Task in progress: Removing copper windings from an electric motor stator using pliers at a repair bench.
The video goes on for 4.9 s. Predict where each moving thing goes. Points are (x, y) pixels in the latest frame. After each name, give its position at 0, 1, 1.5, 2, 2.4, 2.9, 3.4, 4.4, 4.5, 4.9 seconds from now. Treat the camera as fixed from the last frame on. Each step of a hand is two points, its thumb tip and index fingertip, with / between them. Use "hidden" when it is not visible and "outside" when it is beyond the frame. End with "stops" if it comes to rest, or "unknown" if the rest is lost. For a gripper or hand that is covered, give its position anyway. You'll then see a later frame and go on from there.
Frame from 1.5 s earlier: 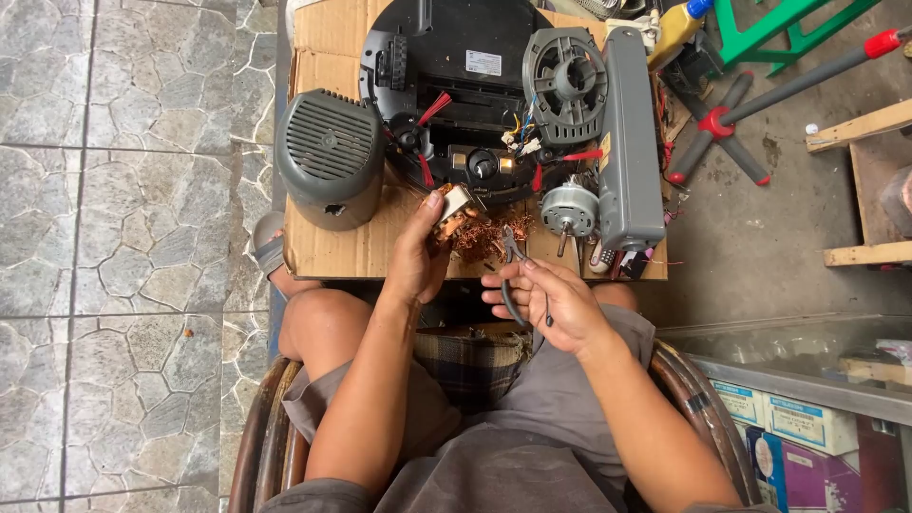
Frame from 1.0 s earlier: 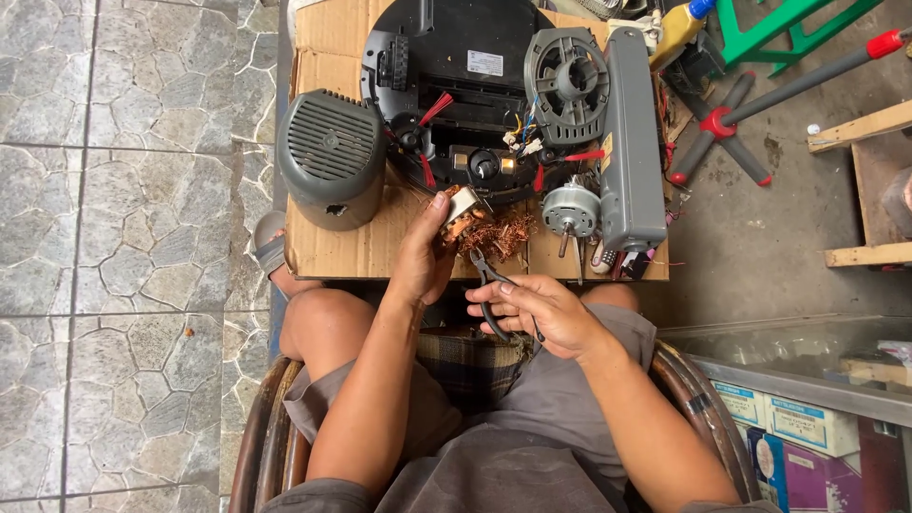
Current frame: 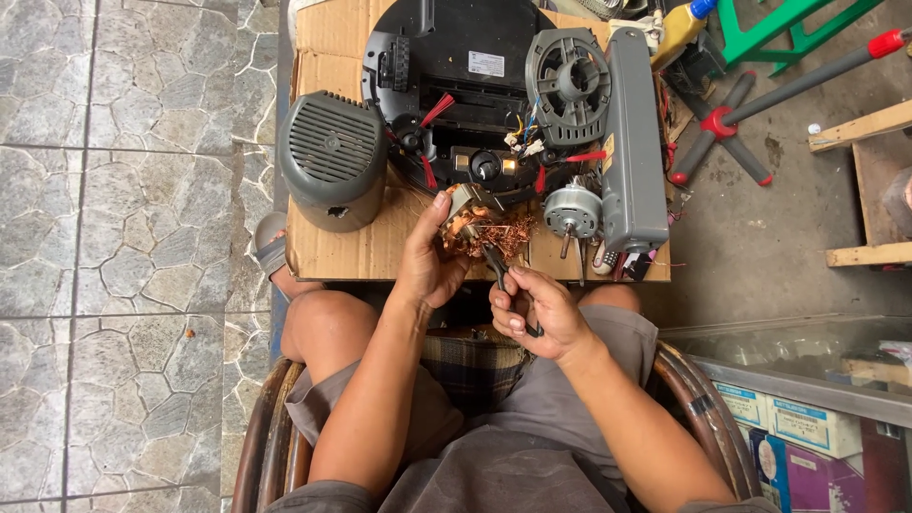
motor stator with copper windings: (467, 218) (476, 229) (482, 240) (478, 226) (486, 229) (477, 220) (478, 222) (487, 231) (489, 234) (483, 228)
left hand: (447, 190)/(472, 192) (466, 215)/(475, 204) (477, 224)/(483, 216) (467, 206)/(482, 208) (473, 218)/(484, 214) (463, 202)/(484, 202) (465, 206)/(481, 200) (476, 217)/(481, 206) (481, 218)/(480, 206) (470, 210)/(483, 210)
right hand: (517, 269)/(510, 290) (512, 270)/(489, 293) (507, 270)/(493, 294) (510, 261)/(506, 283) (517, 268)/(510, 286) (507, 284)/(483, 295) (513, 280)/(480, 292) (490, 277)/(486, 280) (489, 285)/(492, 280) (493, 272)/(489, 274)

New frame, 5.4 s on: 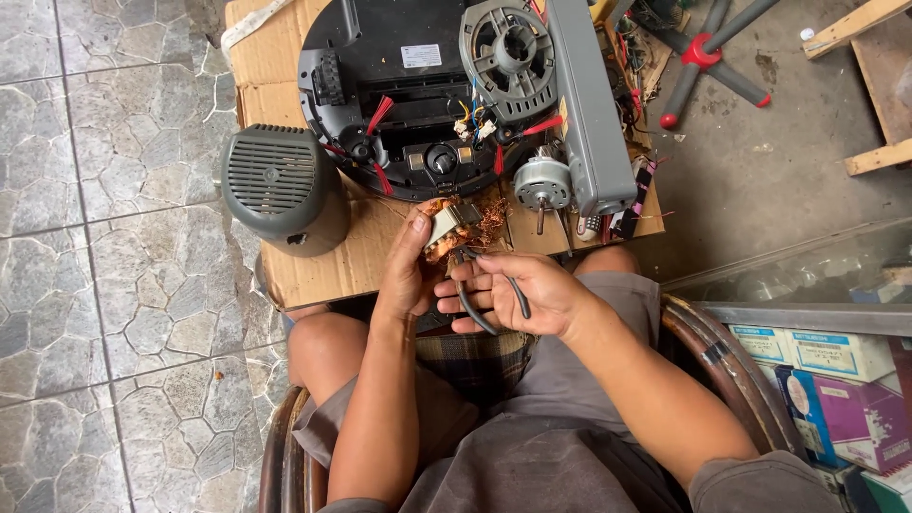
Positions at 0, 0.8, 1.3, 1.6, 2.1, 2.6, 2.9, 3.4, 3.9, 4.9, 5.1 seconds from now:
motor stator with copper windings: (446, 228) (445, 224) (431, 221) (409, 215) (427, 220) (428, 219) (432, 220) (433, 219) (434, 218) (439, 223) (446, 223)
dark-handled cutting pliers: (482, 281) (462, 273) (486, 260) (505, 253) (503, 251) (493, 263) (494, 264) (474, 284) (471, 277) stops
left hand: (423, 216)/(443, 197) (424, 203)/(450, 202) (407, 197)/(430, 194) (382, 193)/(412, 185) (397, 200)/(426, 194) (394, 203)/(429, 194) (398, 206)/(429, 195) (398, 205)/(428, 193) (399, 209)/(435, 194) (415, 212)/(430, 197) (423, 213)/(437, 200)
right hand: (479, 262)/(452, 276) (459, 280)/(463, 279) (484, 268)/(479, 283) (504, 259)/(495, 272) (495, 254)/(493, 273) (486, 263)/(480, 272) (487, 271)/(487, 281) (478, 279)/(456, 295) (479, 263)/(452, 281) (474, 257)/(450, 274) (473, 258)/(462, 275)

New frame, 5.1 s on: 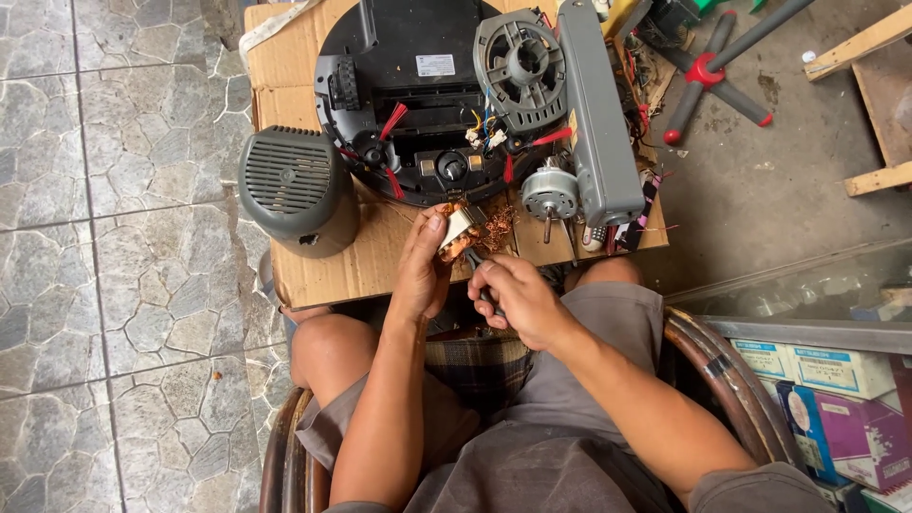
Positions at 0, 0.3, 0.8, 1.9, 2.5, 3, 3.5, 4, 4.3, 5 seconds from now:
left hand: (436, 218)/(449, 206) (441, 219)/(454, 207) (421, 213)/(453, 205) (449, 217)/(461, 207) (433, 202)/(465, 207) (447, 215)/(460, 218) (455, 213)/(461, 213) (440, 201)/(462, 207) (446, 209)/(465, 214) (430, 210)/(452, 203)

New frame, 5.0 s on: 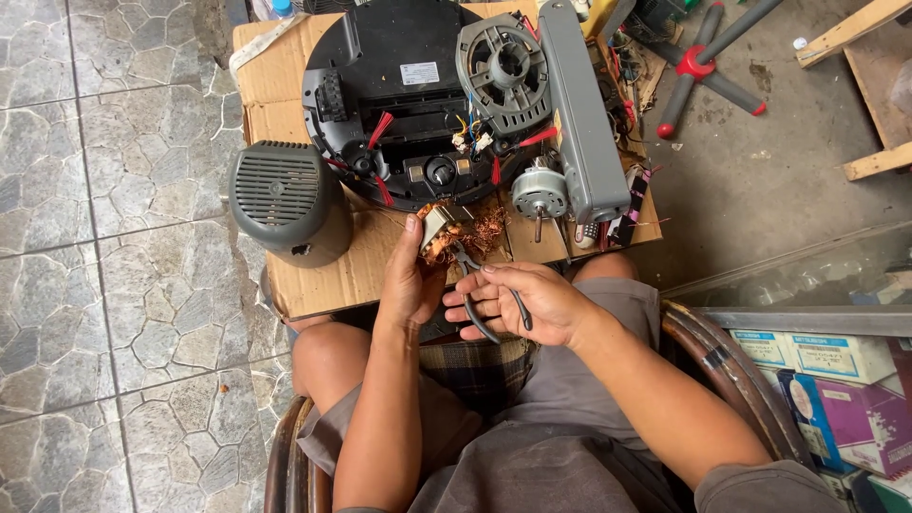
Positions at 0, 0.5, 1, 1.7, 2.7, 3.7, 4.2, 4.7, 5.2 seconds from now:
motor stator with copper windings: (442, 232) (435, 229) (428, 229) (426, 233) (442, 236) (442, 229) (450, 234) (451, 232) (460, 239)
left hand: (417, 217)/(440, 209) (402, 212)/(432, 207) (381, 210)/(424, 202) (386, 203)/(440, 204) (416, 210)/(442, 215) (412, 217)/(441, 209) (432, 218)/(448, 216) (432, 215)/(453, 208) (437, 228)/(451, 216)
right hand: (484, 271)/(459, 288) (496, 273)/(468, 293) (493, 284)/(468, 301) (497, 286)/(478, 302) (496, 274)/(493, 294) (486, 271)/(471, 290) (474, 284)/(483, 286) (490, 261)/(492, 283) (490, 269)/(468, 293)

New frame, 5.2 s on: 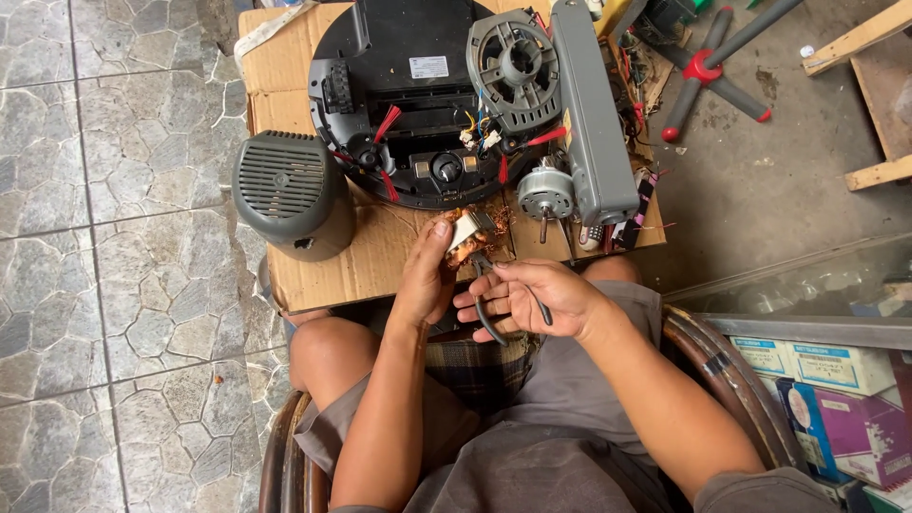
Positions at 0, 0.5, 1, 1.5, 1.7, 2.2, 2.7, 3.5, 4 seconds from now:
left hand: (444, 225)/(457, 213) (450, 214)/(457, 204) (457, 236)/(452, 235) (461, 193)/(471, 204) (447, 195)/(456, 204) (438, 200)/(464, 208) (462, 225)/(467, 221) (456, 210)/(474, 213) (454, 229)/(468, 213)
right hand: (496, 268)/(473, 291) (477, 275)/(482, 294) (493, 285)/(494, 283) (495, 268)/(482, 291) (501, 276)/(476, 298) (503, 271)/(477, 293) (493, 266)/(486, 288) (490, 269)/(480, 288) (495, 262)/(476, 281)

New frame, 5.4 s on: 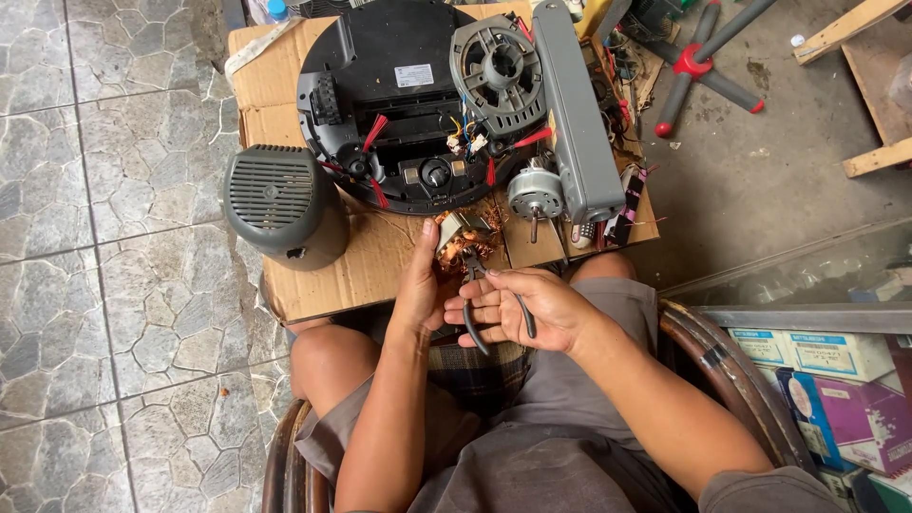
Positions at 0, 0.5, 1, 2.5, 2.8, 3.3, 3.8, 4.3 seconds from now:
motor stator with copper windings: (459, 239) (478, 247) (469, 246) (452, 235) (462, 239) (473, 246) (465, 242) (452, 242)
dark-handled cutting pliers: (486, 294) (496, 295) (487, 286) (482, 289) (487, 294) (489, 287) (489, 281) (481, 275)
left hand: (431, 218)/(461, 224) (461, 234)/(463, 232) (454, 224)/(467, 224) (424, 221)/(446, 219) (442, 227)/(453, 222) (467, 230)/(459, 226) (451, 214)/(456, 220) (428, 214)/(459, 224)
right hand: (488, 275)/(463, 293) (486, 268)/(480, 293) (480, 270)/(479, 295) (480, 264)/(458, 288) (475, 258)/(466, 281) (476, 277)/(488, 286) (476, 282)/(484, 286) (483, 281)/(494, 287)

